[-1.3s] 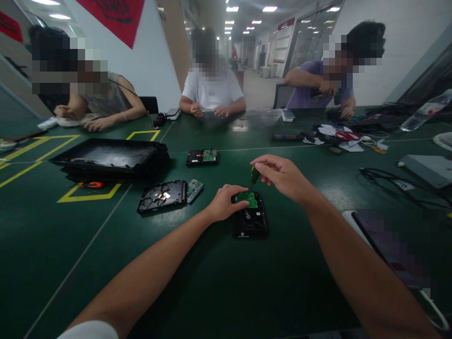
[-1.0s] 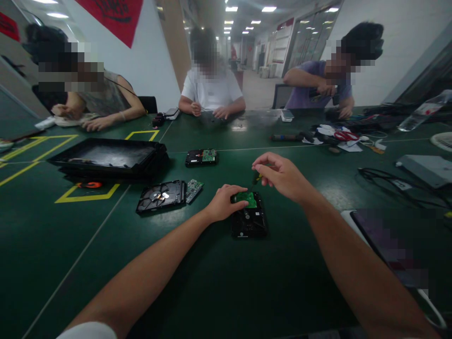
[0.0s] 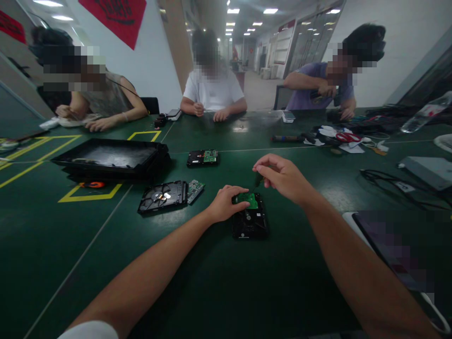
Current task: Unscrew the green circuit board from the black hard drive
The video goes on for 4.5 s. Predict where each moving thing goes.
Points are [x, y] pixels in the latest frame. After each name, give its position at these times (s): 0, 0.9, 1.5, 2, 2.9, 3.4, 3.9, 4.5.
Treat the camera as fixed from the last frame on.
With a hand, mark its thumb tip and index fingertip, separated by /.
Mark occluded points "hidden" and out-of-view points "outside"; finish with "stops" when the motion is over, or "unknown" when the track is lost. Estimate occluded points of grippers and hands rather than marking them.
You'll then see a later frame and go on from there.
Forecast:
right hand: [256, 167]/[256, 170] [258, 172]/[255, 161] [259, 171]/[259, 160] [259, 169]/[260, 160] [260, 170]/[257, 161] [260, 169]/[259, 160] stops

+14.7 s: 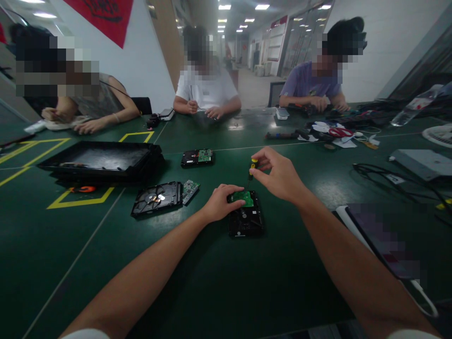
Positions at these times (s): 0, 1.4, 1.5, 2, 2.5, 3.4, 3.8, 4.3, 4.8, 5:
right hand: [254, 170]/[254, 161] [255, 162]/[250, 158] [254, 162]/[249, 157] [246, 168]/[251, 166] [249, 167]/[248, 161] [248, 165]/[248, 162] [250, 163]/[247, 163] [252, 159]/[245, 162] [249, 165]/[252, 168] [248, 162]/[245, 169]

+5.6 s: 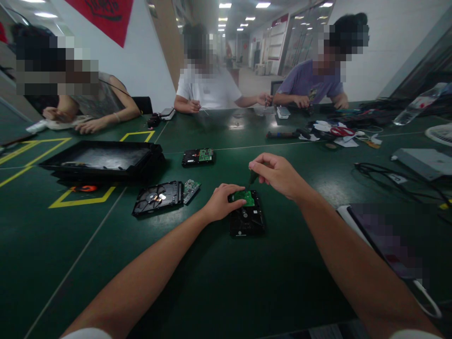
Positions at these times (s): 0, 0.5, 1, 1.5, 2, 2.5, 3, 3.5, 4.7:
right hand: [249, 163]/[252, 170] [250, 162]/[246, 167] [251, 160]/[245, 167] [250, 162]/[250, 166] [250, 164]/[244, 165] [249, 168]/[246, 168] [250, 164]/[249, 166] [248, 164]/[244, 169] [250, 164]/[249, 165]

